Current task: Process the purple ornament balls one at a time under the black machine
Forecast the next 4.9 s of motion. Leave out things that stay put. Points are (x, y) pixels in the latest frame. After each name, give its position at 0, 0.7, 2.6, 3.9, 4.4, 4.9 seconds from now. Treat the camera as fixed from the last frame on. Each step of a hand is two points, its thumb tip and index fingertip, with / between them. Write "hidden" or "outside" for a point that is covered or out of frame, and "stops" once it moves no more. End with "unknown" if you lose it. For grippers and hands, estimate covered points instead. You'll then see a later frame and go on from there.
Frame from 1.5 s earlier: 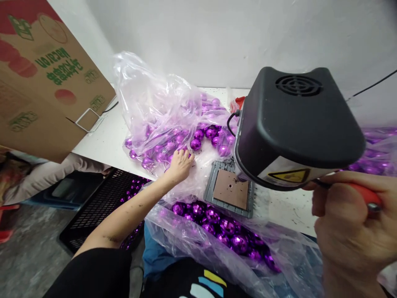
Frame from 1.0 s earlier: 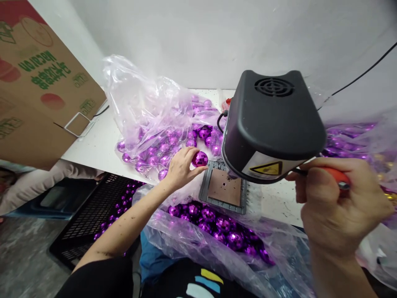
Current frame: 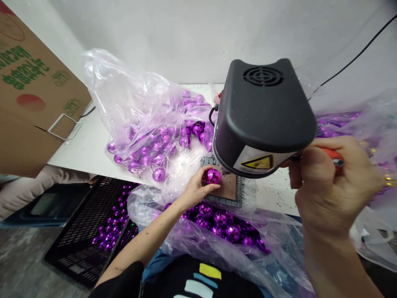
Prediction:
shiny purple ornament ball: (212, 177) (222, 178) (221, 178) hidden hidden hidden
shiny purple ornament ball: (159, 175) (159, 175) (159, 175) (150, 177) (169, 173) (167, 168)
left hand: (220, 184)/(216, 169) (227, 185)/(225, 173) (228, 184)/(223, 171) (157, 176)/(151, 166) (162, 174)/(163, 166) (173, 177)/(168, 159)
right hand: (303, 147)/(292, 152) (302, 152)/(292, 157) (318, 134)/(297, 145) unknown

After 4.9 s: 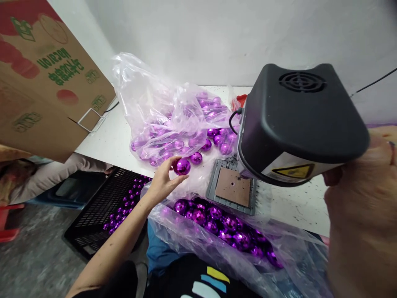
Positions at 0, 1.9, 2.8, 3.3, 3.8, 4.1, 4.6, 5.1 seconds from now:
shiny purple ornament ball: (196, 158) hidden (223, 176) (233, 183) (224, 173) (226, 176) (236, 183) (237, 182)
left hand: (188, 175)/(184, 158) (194, 165)/(204, 163) (229, 180)/(223, 170) (239, 191)/(236, 174) (231, 180)/(226, 168) (230, 180)/(227, 170) (240, 189)/(237, 175) (245, 191)/(243, 177)
right hand: (356, 132)/(335, 144) (350, 126)/(335, 146) (362, 120)/(333, 141) (363, 118)/(330, 140) (367, 118)/(331, 141) stops

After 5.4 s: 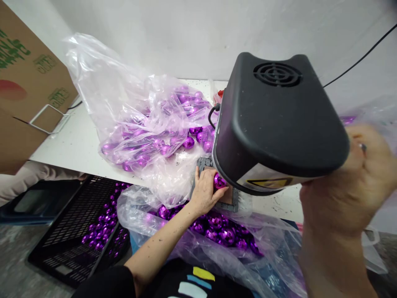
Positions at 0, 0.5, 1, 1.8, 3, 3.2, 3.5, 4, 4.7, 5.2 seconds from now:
shiny purple ornament ball: (189, 142) (189, 142) (189, 142) (189, 142) (188, 150) (184, 149) (186, 159) (211, 178) (220, 182) (220, 181)
red-handled machine lever: (360, 148) (304, 220) (285, 220) (305, 220) (359, 149) (355, 147) (359, 147) (356, 143) (360, 142) (315, 216)
left hand: (226, 188)/(223, 173) (225, 187)/(222, 174) (225, 187)/(223, 174) (225, 187)/(220, 173) (191, 155)/(188, 144) (187, 152)/(187, 146) (187, 162)/(190, 150) (217, 182)/(212, 168) (226, 189)/(221, 173) (225, 186)/(222, 173)
right hand: (331, 133)/(309, 148) (278, 206)/(278, 200) (264, 208)/(263, 203) (274, 199)/(272, 191) (319, 132)/(308, 144) (316, 130)/(308, 144) (321, 129)/(308, 143) (322, 128)/(307, 142) (325, 127)/(305, 140) (284, 200)/(289, 193)

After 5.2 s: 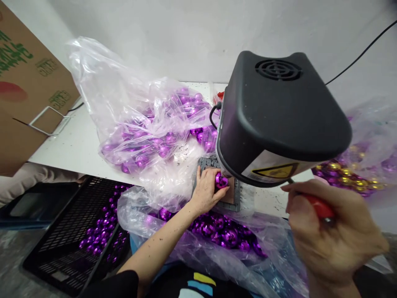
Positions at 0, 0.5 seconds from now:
red-handled machine lever: (318, 208) (293, 216)
right hand: (286, 194)/(291, 187) (270, 202)/(272, 195)

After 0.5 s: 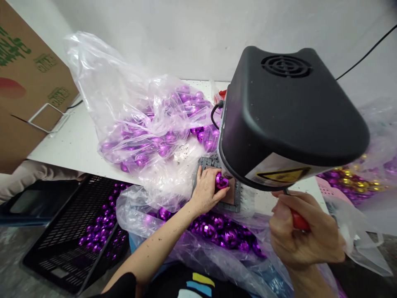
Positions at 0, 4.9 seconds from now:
right hand: (273, 205)/(275, 197) (267, 207)/(268, 204)

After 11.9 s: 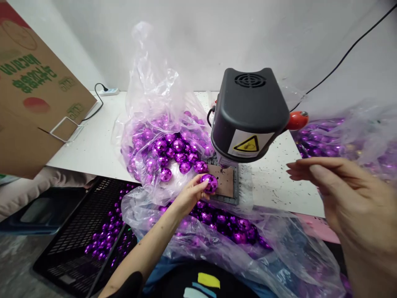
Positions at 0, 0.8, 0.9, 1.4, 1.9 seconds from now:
shiny purple ornament ball: (209, 185) (209, 181) (207, 176) (217, 174) (221, 174)
left hand: (212, 181)/(212, 178) (208, 176)/(209, 173) (211, 177)/(209, 168) (221, 180)/(217, 166) (226, 180)/(222, 168)
right hand: (309, 166)/(300, 161) (280, 179)/(275, 177) (281, 179)/(275, 177) (281, 184)/(275, 183) (323, 142)/(321, 128)

